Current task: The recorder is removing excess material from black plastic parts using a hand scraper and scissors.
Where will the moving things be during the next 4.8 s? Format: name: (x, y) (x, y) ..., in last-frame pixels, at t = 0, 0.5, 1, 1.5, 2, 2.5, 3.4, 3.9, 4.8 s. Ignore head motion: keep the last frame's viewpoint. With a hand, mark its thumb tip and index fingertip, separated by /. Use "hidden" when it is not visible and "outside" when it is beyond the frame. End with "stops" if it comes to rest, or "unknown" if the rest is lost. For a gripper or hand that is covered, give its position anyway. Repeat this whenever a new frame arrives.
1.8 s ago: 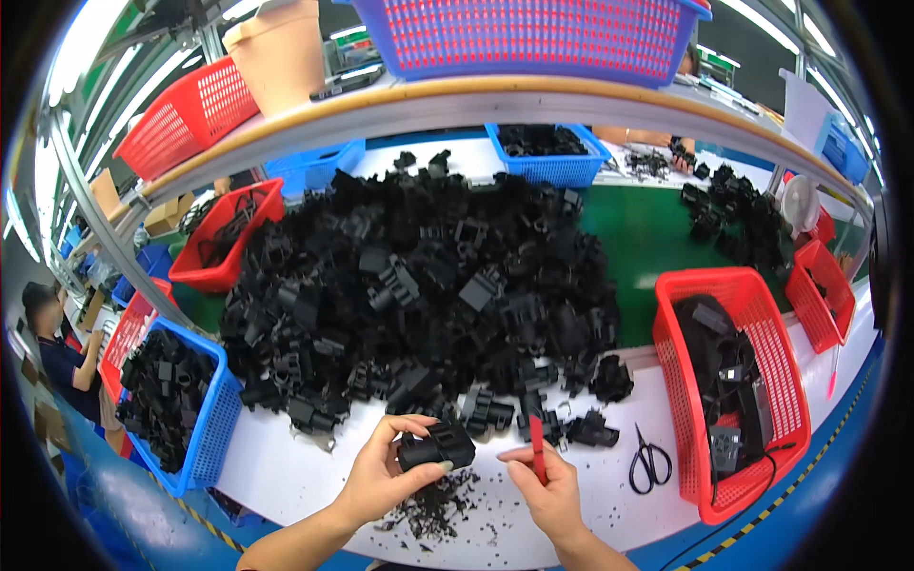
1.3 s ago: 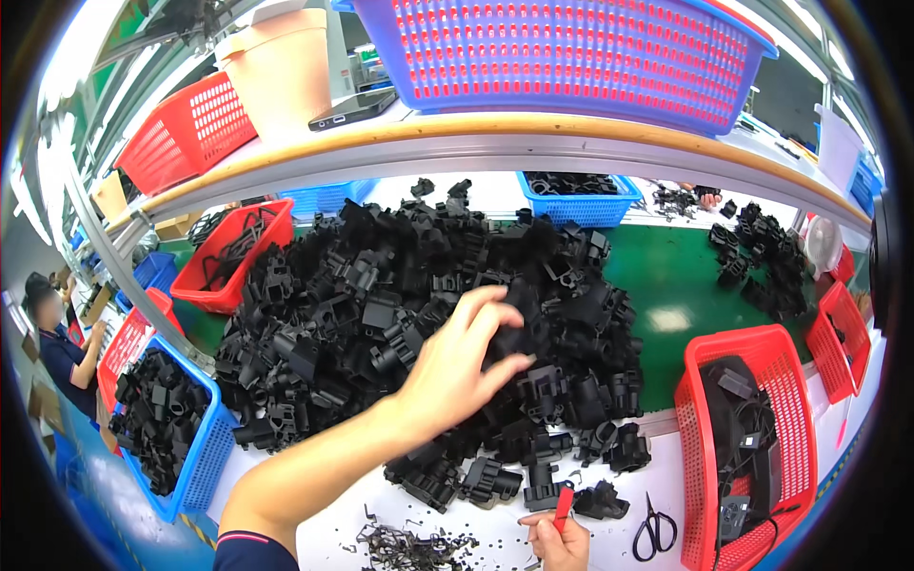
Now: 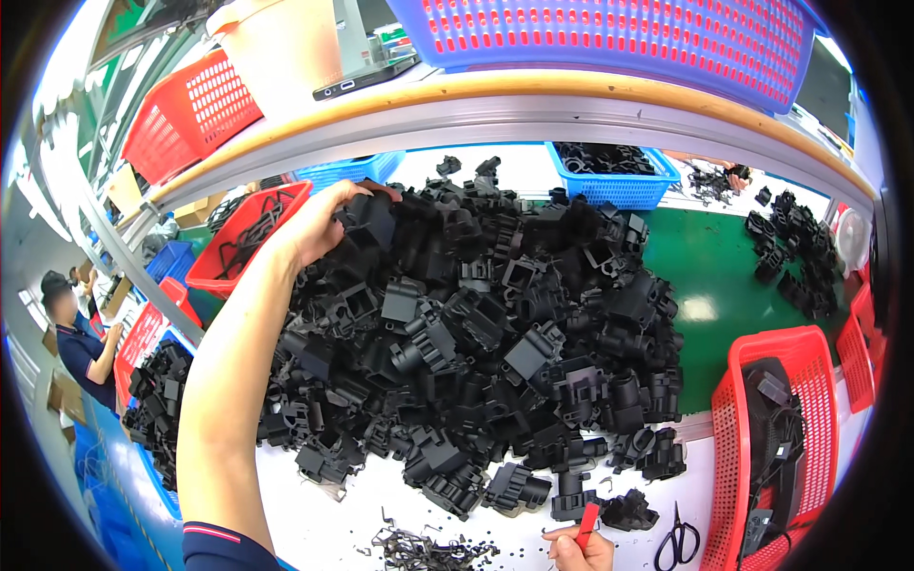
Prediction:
black plastic part: (367, 224) (467, 370) (486, 547) (396, 551) outside outside outside outside outside
red hand scraper: (586, 527) (594, 519) (555, 539) (611, 561) outside outside outside outside outside
left hand: (365, 196)/(390, 197) (452, 307)/(454, 334) (464, 497)/(494, 512) (355, 522)/(408, 528) (365, 555)/(413, 552) (375, 570)/(414, 565) outside outside outside
right hand: (561, 540)/(550, 537) (564, 532)/(561, 521) outside/(521, 522) (609, 548)/(570, 568) outside outside outside outside outside

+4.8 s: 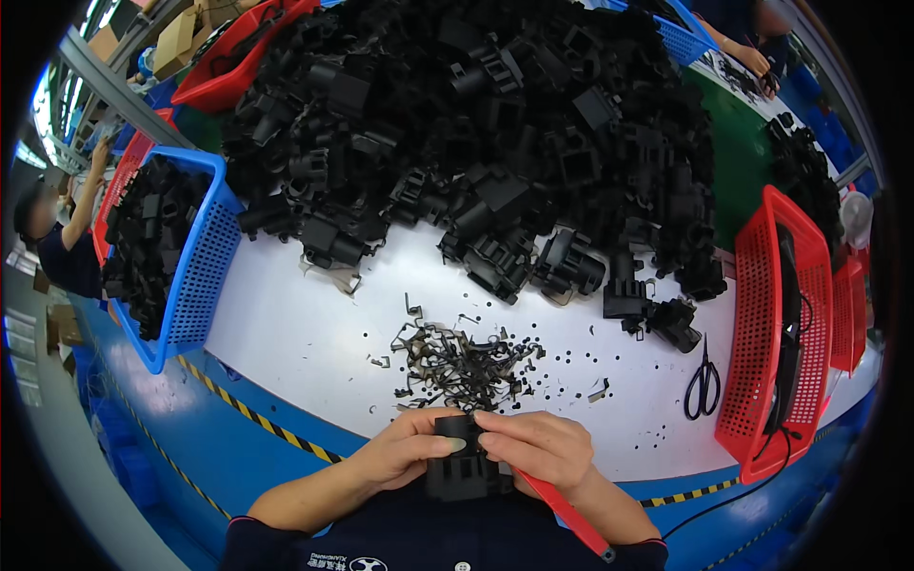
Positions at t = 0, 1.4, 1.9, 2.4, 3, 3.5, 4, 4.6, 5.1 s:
black plastic part: (466, 463) (456, 410) (417, 401) (377, 399) (402, 395) (392, 402) (429, 394) (425, 429) (430, 430)
red hand scraper: (560, 507) (588, 401) (565, 414) (635, 403) (618, 434) stops
dark-handled scissors: (703, 380) (703, 380) (703, 380) (703, 380) (704, 377) (674, 418) (488, 439) (507, 445) (506, 406)
left hand: (452, 441)/(478, 430) (425, 391)/(458, 381) (379, 374)/(440, 373) (340, 363)/(394, 365) (359, 367)/(419, 368) (353, 377)/(408, 374) (394, 405)/(426, 368) (445, 465)/(427, 387) (451, 469)/(429, 383)
right hand: (491, 444)/(488, 434) (526, 403)/(514, 392) (518, 436)/(509, 430) (603, 437)/(598, 431) (697, 422)/(710, 390) (651, 427)/(676, 384) (455, 443)/(485, 404) (485, 452)/(500, 401) (491, 412)/(501, 365)

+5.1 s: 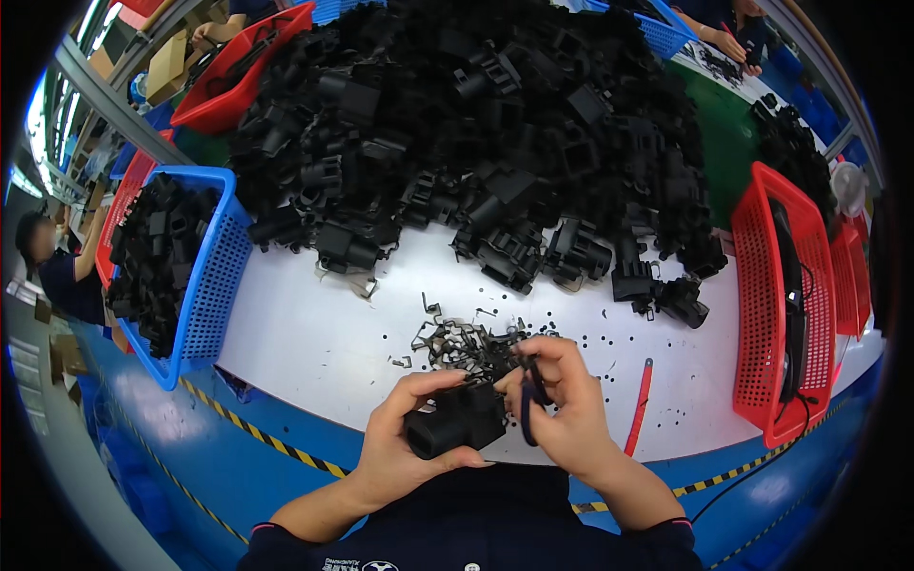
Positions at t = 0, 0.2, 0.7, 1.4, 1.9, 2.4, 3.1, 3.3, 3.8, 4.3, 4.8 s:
black plastic part: (458, 421) (438, 405) (446, 414) (452, 412) (451, 413) (449, 414) (450, 417) (450, 417) (453, 419) (456, 421) (460, 425)
dark-handled scissors: (530, 391) (560, 410) (536, 448) (523, 462) (523, 463) (521, 463) (523, 463) (523, 463) (539, 453) (534, 472) (535, 471)
left hand: (483, 458)/(454, 373) (477, 444)/(437, 352) (482, 451)/(450, 360) (461, 430)/(442, 359) (463, 432)/(442, 363) (460, 434)/(440, 366) (459, 438)/(443, 370) (460, 439)/(444, 371) (464, 442)/(444, 372) (470, 448)/(448, 375) (472, 449)/(450, 379)
right hand: (515, 398)/(521, 351) (538, 431)/(524, 378) (547, 450)/(498, 436) (523, 463)/(483, 450) (517, 465)/(483, 444) (513, 467)/(484, 444) (517, 468)/(487, 441) (517, 468)/(487, 441) (540, 451)/(498, 432) (530, 473)/(494, 457) (529, 472)/(494, 457)

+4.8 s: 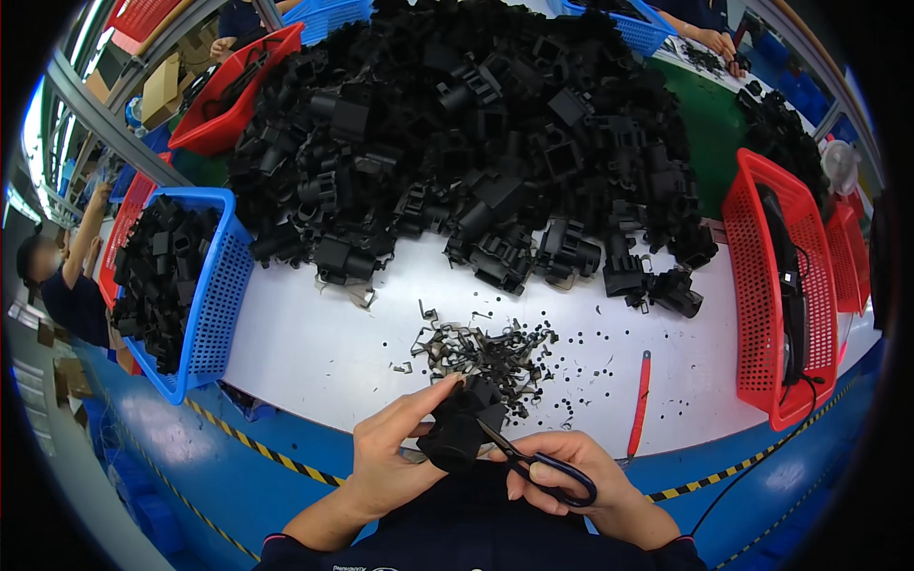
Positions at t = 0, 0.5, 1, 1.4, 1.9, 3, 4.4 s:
black plastic part: (461, 424) (463, 428) (445, 429) (468, 438) (436, 411) (438, 402) (446, 405)
dark-handled scissors: (537, 465) (536, 465) (564, 420) (534, 442) (563, 448) (522, 457) (519, 454)
left hand: (475, 447)/(449, 379) (469, 445)/(455, 387) (446, 467)/(456, 386) (447, 476)/(461, 395) (424, 414)/(428, 383) (421, 417)/(421, 388) (425, 421)/(430, 392)
right hand: (532, 466)/(497, 454) (532, 466)/(496, 447) (551, 444)/(549, 380) (501, 469)/(524, 397) (558, 452)/(528, 424) (525, 451)/(478, 452) (517, 453)/(477, 438)

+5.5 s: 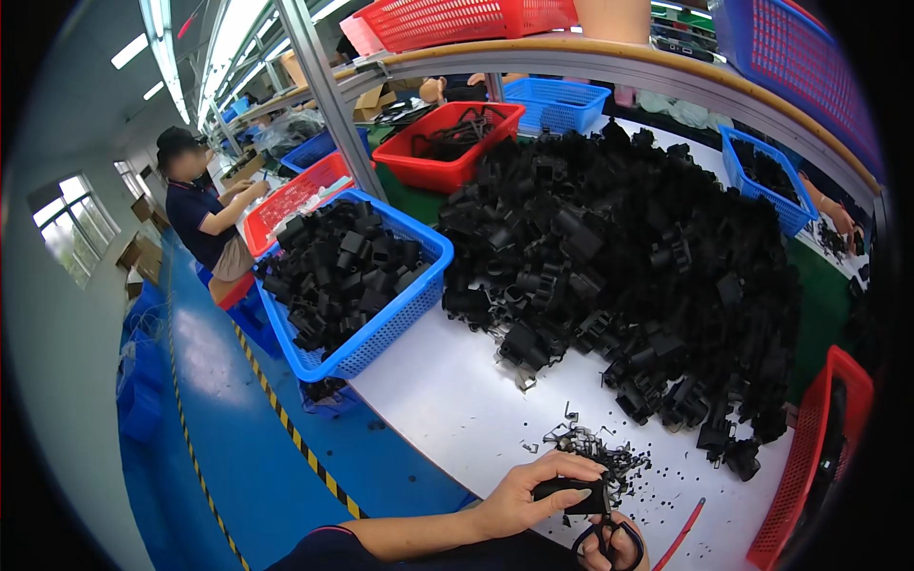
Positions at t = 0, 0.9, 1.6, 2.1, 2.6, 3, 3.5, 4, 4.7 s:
black plastic part: (578, 495) (649, 472) (699, 431) (645, 418) (643, 438) (647, 422) (630, 425) (666, 427) (646, 426)
dark-handled scissors: (607, 534) hidden hidden (676, 435) (672, 439) (676, 434) (637, 437) (675, 448) (664, 437)
left hand: (578, 494)/(594, 474) (649, 482)/(669, 446) (673, 417)/(675, 360) (633, 461)/(654, 361) (624, 475)/(664, 407) (621, 439)/(648, 373) (622, 414)/(638, 394) (638, 447)/(655, 363) (646, 460)/(657, 383)
right hand: (622, 524)/(590, 531) (687, 475)/(672, 457) (678, 434)/(718, 406) (649, 456)/(689, 414) (650, 460)/(688, 422) (649, 459)/(672, 434) (630, 450)/(658, 414) (692, 425)/(677, 403) (661, 435)/(669, 413)

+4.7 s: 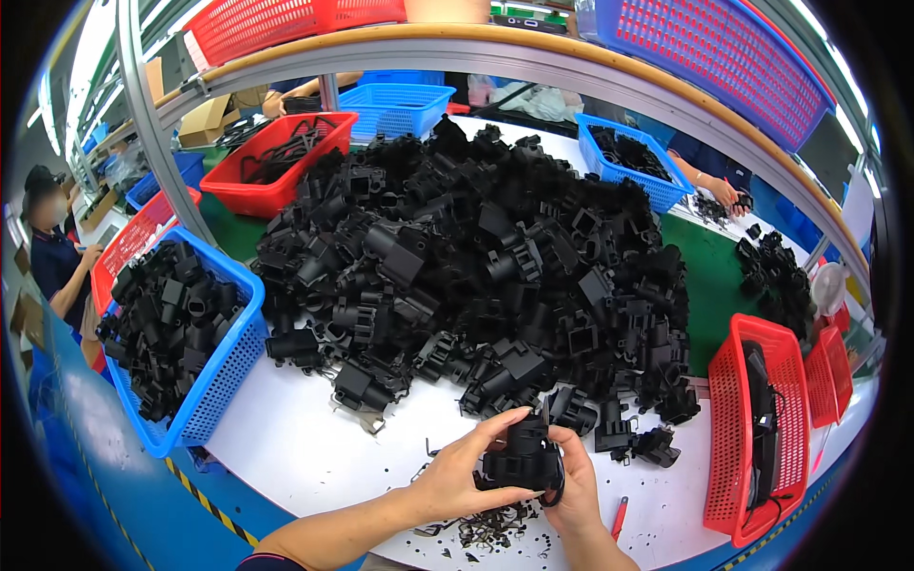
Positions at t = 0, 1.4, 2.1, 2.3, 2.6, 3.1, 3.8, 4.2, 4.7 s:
black plastic part: (523, 455) (513, 458) (522, 463) (490, 519) (489, 510) (566, 480) outside outside outside
dark-handled scissors: (550, 460) (564, 454) (560, 468) (549, 512) (523, 507) (624, 472) (534, 563) outside outside
left hand: (533, 494)/(522, 410) (486, 448)/(505, 416) (515, 510)/(478, 430) (486, 556)/(450, 502) outside/(426, 546) (616, 568)/(635, 529) outside outside outside
right hand: (546, 460)/(549, 432) (539, 479)/(565, 418) (531, 500)/(569, 432) (511, 540)/(558, 479) (516, 522)/(529, 471) (593, 493)/(625, 416) outside/(537, 526) outside outside

